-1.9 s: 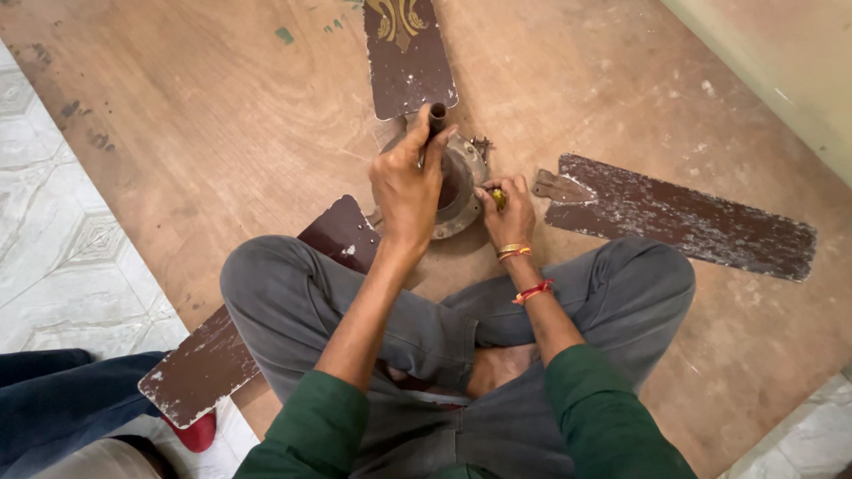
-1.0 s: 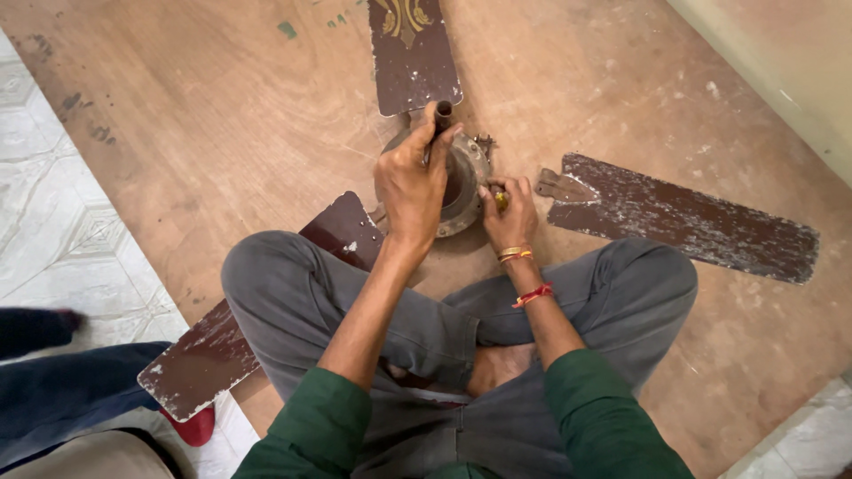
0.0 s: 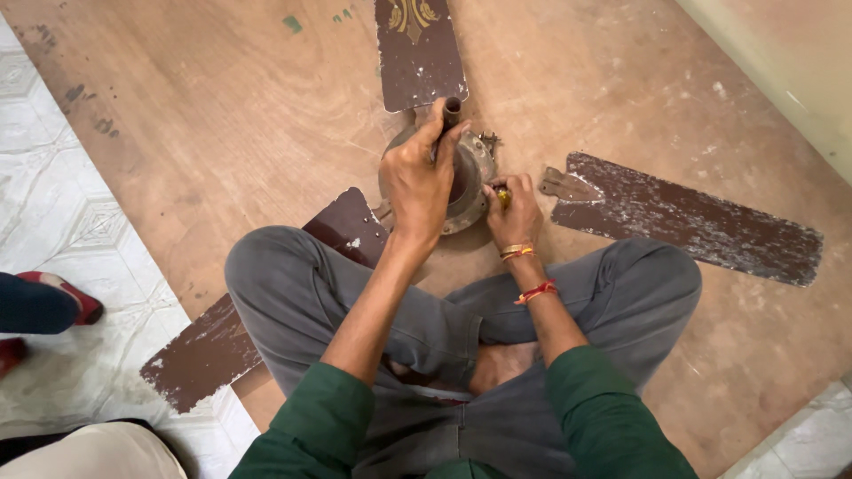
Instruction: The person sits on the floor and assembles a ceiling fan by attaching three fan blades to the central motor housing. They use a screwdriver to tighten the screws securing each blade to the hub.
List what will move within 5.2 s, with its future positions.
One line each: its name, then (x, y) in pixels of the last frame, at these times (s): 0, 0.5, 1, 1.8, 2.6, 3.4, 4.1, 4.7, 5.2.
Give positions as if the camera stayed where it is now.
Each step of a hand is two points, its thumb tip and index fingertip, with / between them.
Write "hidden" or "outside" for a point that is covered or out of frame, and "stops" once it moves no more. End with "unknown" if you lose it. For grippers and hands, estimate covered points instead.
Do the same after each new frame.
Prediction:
small yellow screwdriver: (503, 194) (504, 194) (504, 194) hidden hidden hidden hidden hidden (507, 293)
left hand: (459, 125)/(445, 98) (462, 124)/(446, 97) (463, 123)/(449, 96) (459, 121)/(445, 93) (452, 114)/(440, 84) (451, 116)/(438, 84) (440, 111)/(431, 89) (436, 114)/(419, 79) (459, 241)/(452, 209)
right hand: (487, 187)/(496, 182) (497, 189)/(490, 182) (490, 185)/(497, 180) (495, 198)/(495, 181) (485, 185)/(493, 185) (510, 198)/(498, 178) (497, 218)/(483, 209) (509, 221)/(483, 208) (491, 238)/(481, 228)

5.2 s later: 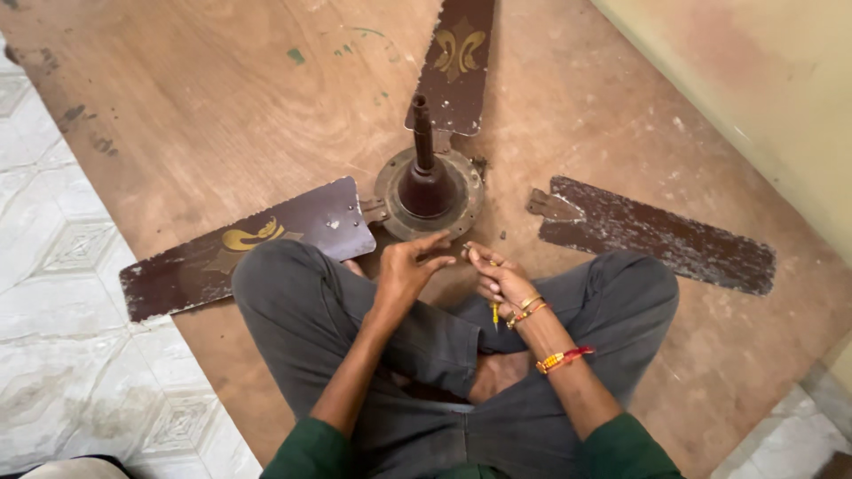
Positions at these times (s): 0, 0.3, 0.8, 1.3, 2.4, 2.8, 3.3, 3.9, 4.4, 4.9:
small yellow screwdriver: (494, 310) (486, 311) (486, 304) (487, 281) (481, 291) (521, 291) (490, 280) (491, 273) (495, 267) (506, 261)
left hand: (450, 259)/(443, 229) (452, 262)/(454, 242) (444, 245)/(444, 232) (449, 251)/(449, 240) (455, 253)/(458, 244) (422, 247)/(425, 250) (436, 247)/(438, 248) (445, 244)/(445, 244) (455, 236)/(455, 236) (457, 234)/(458, 234)
right hand: (478, 257)/(467, 249) (470, 260)/(461, 250) (477, 253)/(468, 244) (467, 252)/(461, 245) (470, 256)/(460, 259) (484, 226)/(487, 253) (469, 222)/(470, 242) (472, 217)/(473, 234) (480, 209)/(482, 225) (486, 207)/(485, 224)

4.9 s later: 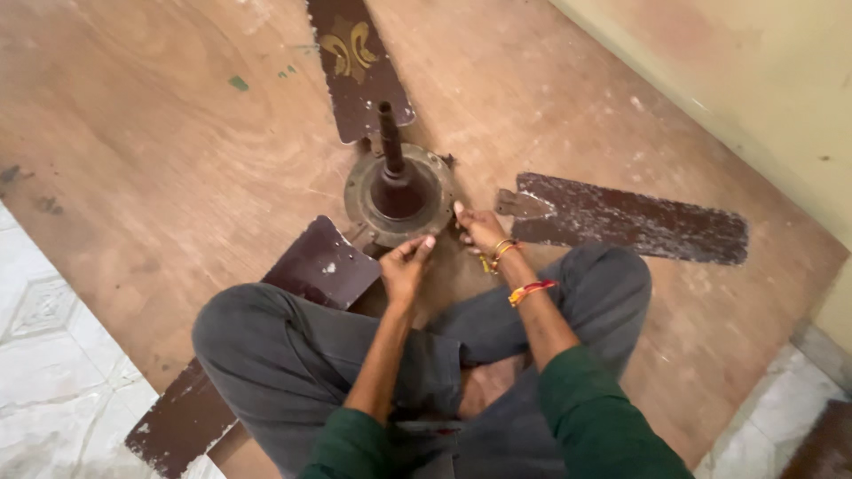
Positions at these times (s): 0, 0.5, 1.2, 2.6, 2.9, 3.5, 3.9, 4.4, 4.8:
single brown fan blade with chipped paint: (631, 218) (631, 218) (629, 220) (584, 223) (574, 222) (575, 223) (563, 221) stops
small yellow screwdriver: (483, 259) (537, 237) (617, 203) hidden hidden (576, 232) (462, 283) (466, 281) hidden
left hand: (429, 240)/(430, 239) (426, 281)/(430, 274) (417, 279)/(422, 273) (412, 270)/(417, 261) (415, 271)/(419, 263) (416, 267)/(419, 259) (416, 266)/(424, 259) (422, 267)/(439, 269) (426, 271)/(438, 272)
right hand: (457, 208)/(458, 224) (570, 201)/(577, 184) (562, 249)/(564, 164) (526, 224)/(491, 200) (519, 238)/(489, 206) (491, 248)/(486, 211) (435, 277)/(432, 255) (434, 274)/(433, 256) (441, 276)/(435, 263)

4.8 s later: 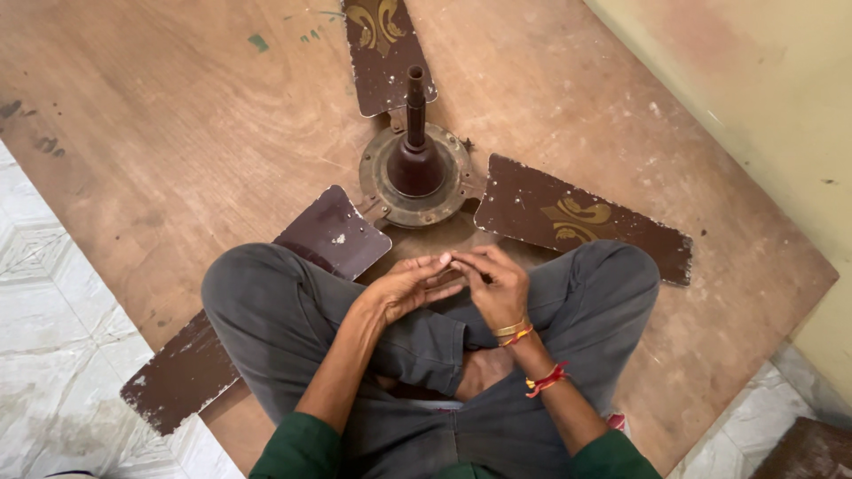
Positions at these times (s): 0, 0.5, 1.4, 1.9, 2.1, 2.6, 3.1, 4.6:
small yellow screwdriver: hidden hidden (531, 202) (525, 201) (524, 197) (520, 189) (521, 185) (419, 243)
small metal screw: (451, 258) (472, 213) hidden hidden hidden hidden hidden hidden
left hand: (442, 258)/(453, 260) (436, 252)/(453, 251) (434, 241)/(440, 238) (387, 225)/(380, 203) (380, 227)/(371, 206) (379, 228)/(371, 209) (382, 227)/(374, 212) (413, 242)/(425, 248)
right hand: (461, 263)/(456, 249) (476, 214)/(471, 206) (479, 198)/(462, 186) (457, 195)/(462, 184) (453, 196)/(467, 183) (463, 202)/(469, 191) (465, 202)/(474, 204) (483, 260)/(480, 261)

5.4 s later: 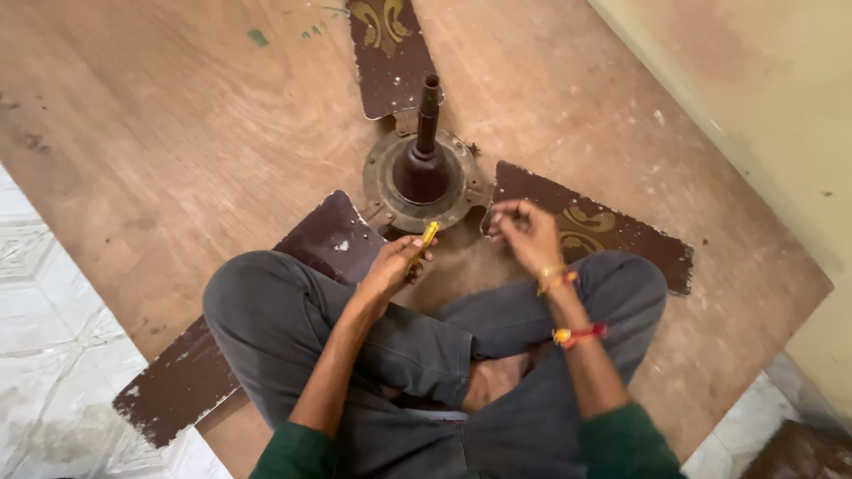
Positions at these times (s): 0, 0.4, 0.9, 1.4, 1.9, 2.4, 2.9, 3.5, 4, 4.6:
small yellow screwdriver: (426, 238) (428, 236) (429, 234) (429, 234) (431, 232) (432, 235) (431, 233) (445, 234) (489, 184) (484, 178)
small metal screw: (494, 216) (476, 176) (472, 176) (472, 175) hidden hidden hidden hidden hidden hidden
left hand: (421, 240)/(435, 245) (421, 237)/(435, 244) (421, 236)/(435, 242) (421, 236)/(434, 242) (424, 237)/(434, 243) (424, 237)/(435, 243) (424, 236)/(435, 242) (436, 239)/(444, 251) (439, 241)/(440, 233) (439, 239)/(434, 224)
right hand: (500, 218)/(495, 209) (482, 175)/(481, 167) (479, 177)/(475, 171) (476, 175)/(479, 168) (475, 177)/(475, 164) (483, 182)/(478, 166) (479, 182)/(477, 167) (465, 236)/(460, 216) (506, 180)/(516, 158) (497, 174)/(503, 153)

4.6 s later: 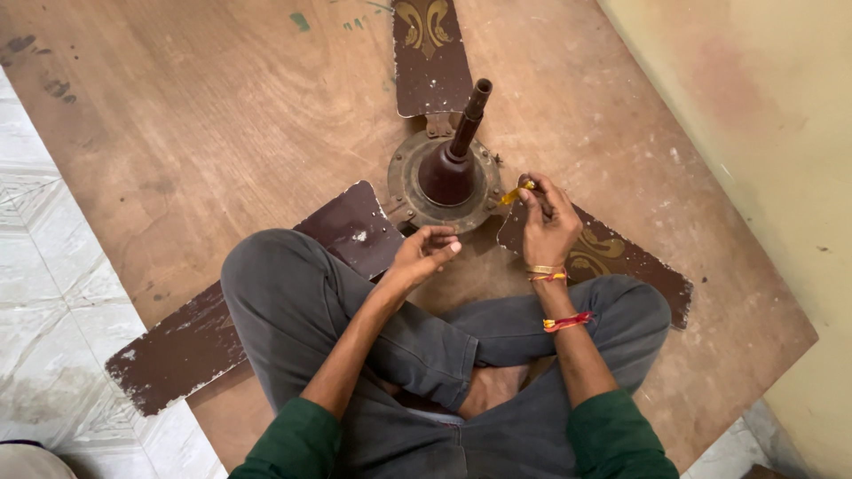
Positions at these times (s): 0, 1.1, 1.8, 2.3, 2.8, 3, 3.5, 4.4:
small yellow screwdriver: (514, 194) (510, 192) (509, 194) (505, 198) (506, 208) (505, 206) (488, 198) hidden
left hand: (458, 247)/(452, 232) (457, 249)/(452, 233) (457, 247)/(453, 232) (446, 229)/(435, 203) (502, 135)/(490, 74) (491, 131)/(497, 93) (484, 139)/(485, 102) (472, 137)/(484, 101)
right hand: (527, 192)/(536, 173) (507, 187)/(520, 166) (512, 189)/(519, 160) (505, 194)/(514, 169) (513, 200)/(517, 171) (510, 204)/(509, 190) (486, 205)/(493, 192) (482, 207)/(496, 199)

